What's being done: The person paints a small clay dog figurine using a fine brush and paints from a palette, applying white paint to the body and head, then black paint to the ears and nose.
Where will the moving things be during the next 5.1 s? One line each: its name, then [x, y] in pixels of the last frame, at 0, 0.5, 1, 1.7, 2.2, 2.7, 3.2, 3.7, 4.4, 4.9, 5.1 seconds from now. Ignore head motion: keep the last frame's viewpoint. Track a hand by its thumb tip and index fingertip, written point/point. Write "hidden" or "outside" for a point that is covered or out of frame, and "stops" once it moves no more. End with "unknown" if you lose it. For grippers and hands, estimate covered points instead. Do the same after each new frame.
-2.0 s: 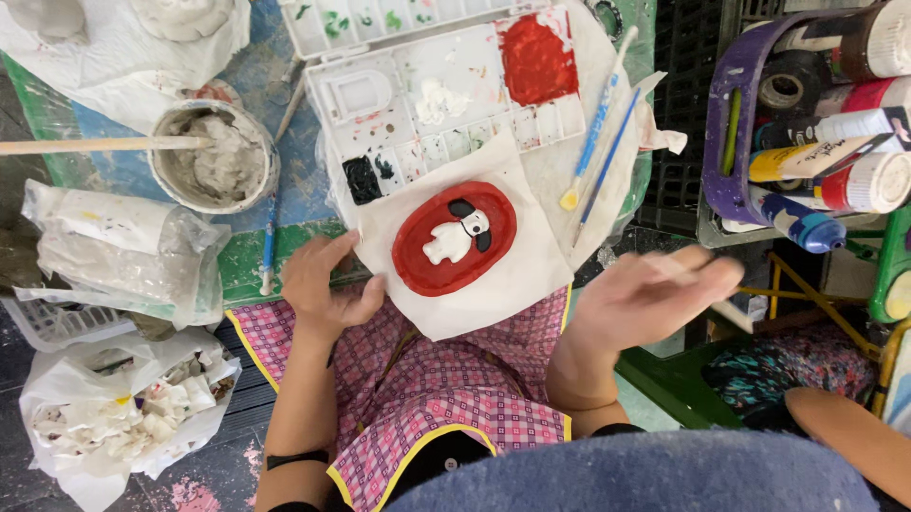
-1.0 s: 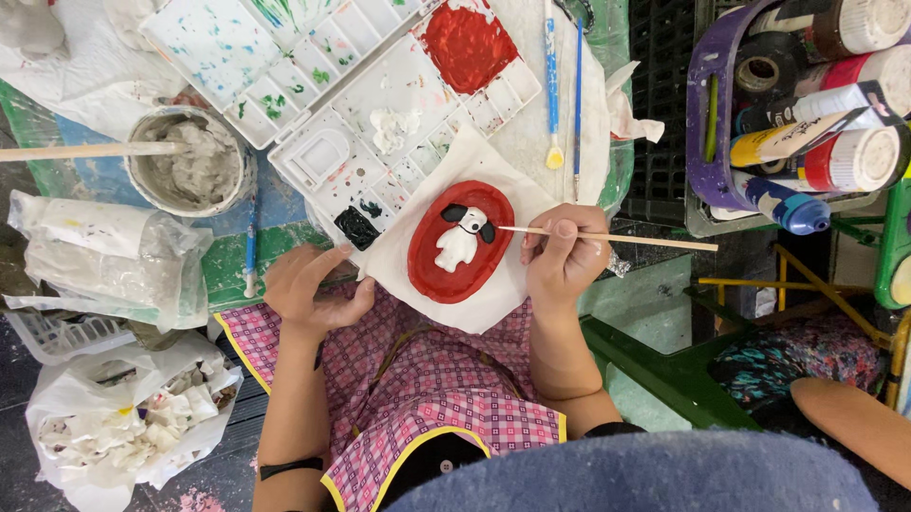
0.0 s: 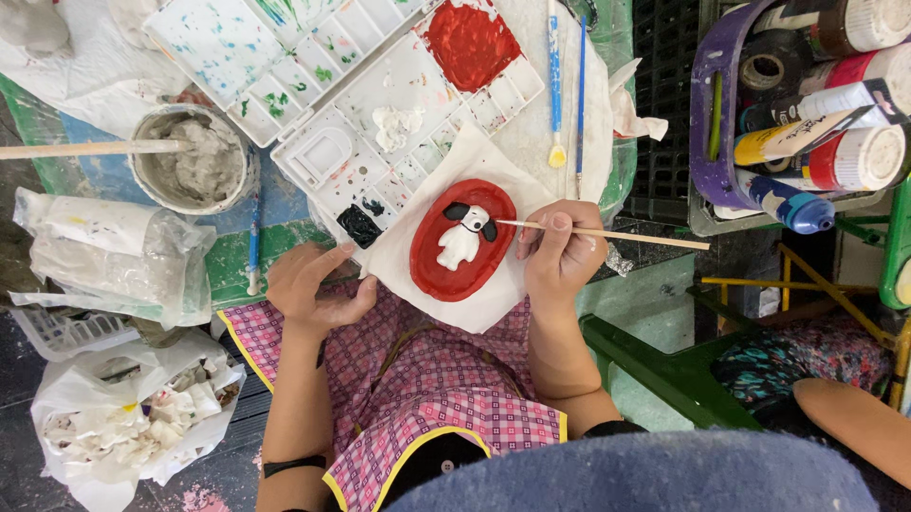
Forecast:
right hand: [563, 212]/[549, 219] [563, 214]/[549, 220] [562, 211]/[548, 218] [563, 213]/[549, 221] [560, 211]/[548, 218] [560, 208]/[548, 215] [587, 216]/[564, 219] [580, 214]/[555, 219] stops

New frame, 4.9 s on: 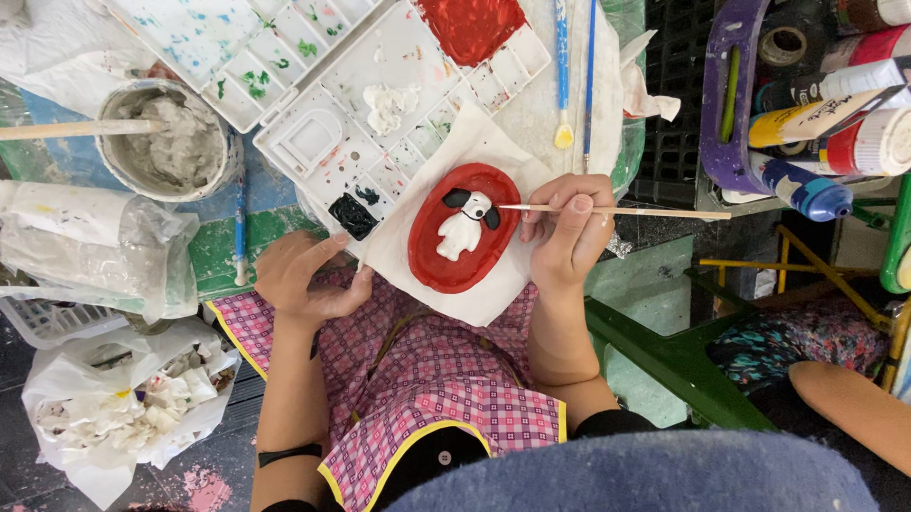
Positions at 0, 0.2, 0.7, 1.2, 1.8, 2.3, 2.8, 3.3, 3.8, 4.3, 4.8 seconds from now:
fine wooden-handled paintbrush: [615, 210] [616, 211] [615, 213] [616, 211] [618, 216] [616, 212] [626, 229] [615, 246] [586, 259] stops
red oval clay dish with dog figurine: [464, 228] [464, 228] [464, 228] [464, 228] [464, 228] [464, 228] [465, 230] [486, 217] [506, 210] stops
round white turntable: [532, 128] [532, 128] [532, 128] [532, 128] [532, 128] [532, 128] [527, 130] [515, 100] [506, 93] stops
white folding paint palette: [340, 64] [340, 64] [340, 64] [340, 64] [340, 64] [340, 64] [335, 68] [321, 95] [324, 120] stops
white square paper napkin: [470, 222] [470, 222] [470, 222] [470, 222] [470, 222] [470, 222] [472, 222] [499, 208] [523, 201] stops
left hand: [364, 255]/[343, 235] [365, 255]/[342, 235] [365, 256]/[342, 234] [366, 256]/[343, 234] [367, 257]/[344, 236] [366, 257]/[343, 236] [366, 260]/[345, 241] [390, 282]/[382, 261] [398, 285]/[392, 273] stops
right hand: [585, 196]/[561, 199] [587, 196]/[562, 197] [584, 198]/[561, 202] [585, 195]/[560, 198] [588, 201]/[565, 202] [583, 197]/[561, 198] [604, 208]/[586, 202] [588, 230]/[587, 216] [562, 232]/[552, 223] stops

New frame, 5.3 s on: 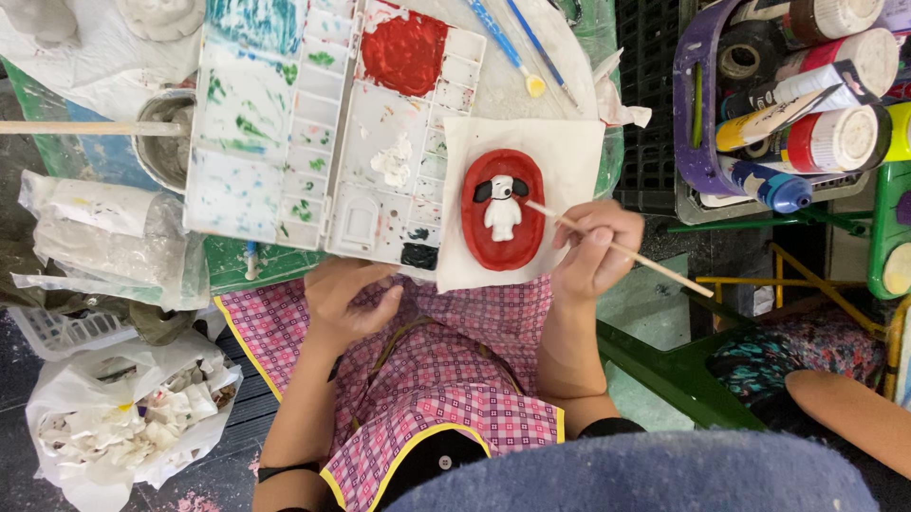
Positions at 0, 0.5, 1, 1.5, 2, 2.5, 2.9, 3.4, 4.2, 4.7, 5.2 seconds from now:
fine wooden-handled paintbrush: [615, 246] [594, 198] [565, 180] [580, 174] [594, 187] [617, 219] [589, 239] [564, 251] [556, 238] stops
red oval clay dish with dog figurine: [503, 209] [450, 218] [451, 219] [451, 219] [451, 219] [447, 226] [430, 228] [422, 225] stops
round white turntable: [504, 105] [512, 120] [514, 118] [514, 118] [514, 118] [515, 130] [510, 146] stops
white folding paint palette: [339, 124] [339, 62] [344, 58] [344, 58] [344, 58] [343, 62] [370, 54] [386, 49] stops
white square paper napkin: [517, 201] [459, 213] [457, 214] [457, 214] [457, 214] [453, 219] [437, 225] [429, 224] stops
left hand: [397, 282]/[389, 270] [353, 254]/[327, 211] [348, 250]/[326, 210] [353, 249]/[327, 210] [351, 250]/[326, 212] [336, 259]/[318, 219] [334, 271]/[306, 221] [346, 272]/[313, 222] [346, 267]/[307, 218] stops
right hand: [604, 227]/[591, 217] [568, 180]/[570, 170] [537, 157]/[540, 150] [548, 154]/[551, 148] [569, 165]/[575, 153] [571, 203]/[574, 198] [547, 221]/[544, 212] [515, 225]/[506, 224] [502, 213]/[497, 218] [497, 211]/[494, 216] [507, 212]/[499, 214]

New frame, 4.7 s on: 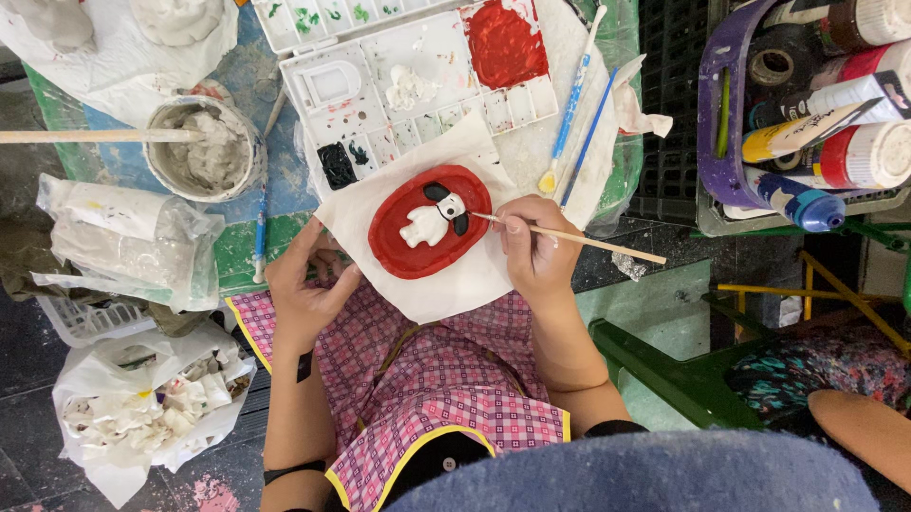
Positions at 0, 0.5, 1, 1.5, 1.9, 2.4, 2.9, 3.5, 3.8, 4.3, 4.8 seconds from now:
fine wooden-handled paintbrush: [567, 238] [572, 238] [570, 237] [609, 223] [387, 152] [552, 176] [539, 203] [531, 208] [528, 211] [533, 207] [526, 210]
red oval clay dish with dog figurine: [430, 222] [430, 222] [430, 222] [430, 222] [430, 222] [416, 212] [384, 176] stops
round white turntable: [522, 148] [522, 148] [522, 148] [522, 148] [522, 148] [527, 143] [499, 158] [492, 149] stops
white folding paint palette: [400, 48] [400, 48] [400, 48] [400, 48] [400, 48] [399, 32] [463, 27] stops
white square paper napkin: [436, 219] [436, 219] [436, 219] [436, 219] [436, 219] [427, 218] [395, 191] stops
left hand: [360, 262]/[322, 211] [359, 262]/[321, 211] [361, 260]/[323, 210] [354, 262]/[323, 210] [361, 272]/[317, 207] [347, 249]/[303, 192] [345, 241]/[306, 199] [350, 246]/[312, 204] stops
right hand: [511, 211]/[507, 216] [521, 212]/[512, 214] [516, 209]/[510, 214] [574, 206]/[566, 204] [344, 164]/[351, 150] [477, 176]/[483, 169] [473, 196]/[479, 192] [463, 196]/[470, 190] [461, 195]/[469, 191] [465, 193]/[469, 191] [458, 197]/[467, 193]

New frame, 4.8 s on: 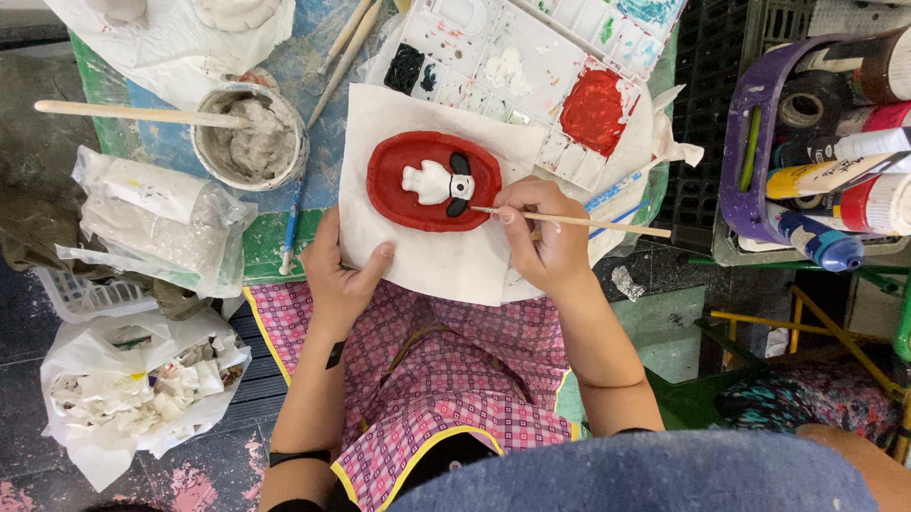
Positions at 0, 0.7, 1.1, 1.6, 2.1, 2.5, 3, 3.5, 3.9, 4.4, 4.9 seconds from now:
fine wooden-handled paintbrush: [569, 220] [580, 222] [577, 220] [580, 221] [596, 274] [585, 270] [585, 264] [582, 261] [582, 261] [587, 257] [590, 257]
red oval clay dish with dog figurine: [434, 181] [434, 181] [434, 181] [434, 181] [443, 203] stops
white folding paint palette: [534, 48] [534, 48] [534, 48] [534, 48] [505, 51] [492, 60] stops
white square paper napkin: [438, 195] [438, 195] [438, 195] [438, 195] [443, 213] stops
left hand: [389, 243]/[354, 198] [390, 243]/[356, 198] [390, 242]/[356, 199] [391, 242]/[356, 200] [407, 261]/[363, 223] [417, 270]/[370, 228] stops
right hand: [504, 203]/[513, 200] [523, 202]/[521, 203] [520, 200]/[519, 202] [522, 201]/[521, 201] [544, 242]/[542, 234] [535, 243]/[533, 235] [537, 233]/[532, 228] stops

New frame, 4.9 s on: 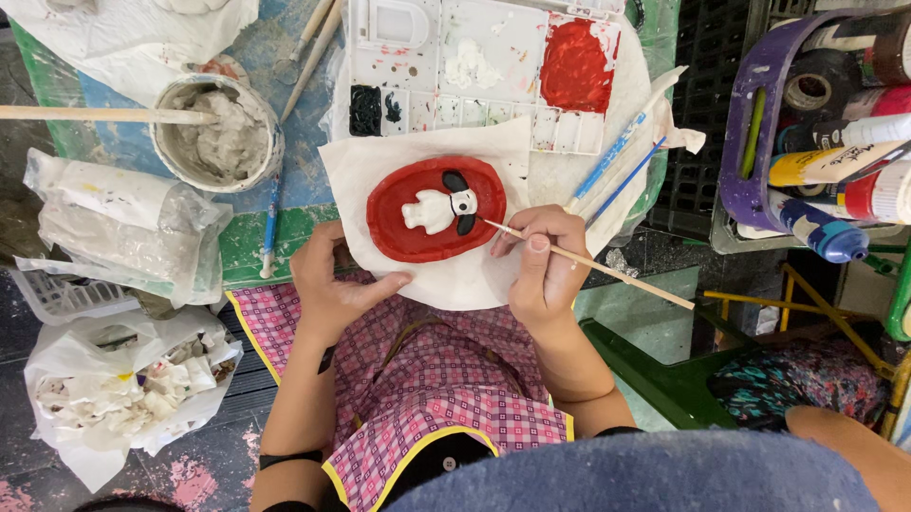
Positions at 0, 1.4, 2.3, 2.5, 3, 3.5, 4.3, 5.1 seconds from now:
fine wooden-handled paintbrush: [588, 263] [573, 275] [571, 270] [571, 272] [580, 273] [577, 269] [578, 265] [661, 317]
red oval clay dish with dog figurine: [436, 209] [436, 209] [436, 209] [436, 209] [436, 209] [436, 209] [436, 209] [466, 235]
round white turntable: [544, 165] [544, 165] [544, 165] [544, 165] [544, 165] [544, 165] [544, 165] [562, 165]
white folding paint palette: [485, 46] [485, 46] [485, 46] [485, 46] [485, 46] [485, 46] [485, 46] [453, 37]
white square paper napkin: [433, 213] [433, 213] [433, 213] [433, 213] [433, 213] [433, 213] [433, 213] [468, 236]
left hand: [410, 273]/[358, 225] [412, 273]/[362, 228] [412, 273]/[360, 228] [411, 274]/[359, 227] [410, 274]/[361, 226] [411, 275]/[359, 228] [411, 275]/[359, 228] [376, 276]/[370, 271]
right hand: [536, 236]/[529, 228] [516, 247]/[513, 244] [514, 243]/[509, 242] [514, 243]/[510, 243] [524, 245]/[518, 242] [519, 242]/[515, 239] [521, 239]/[515, 238] [627, 291]/[641, 269]

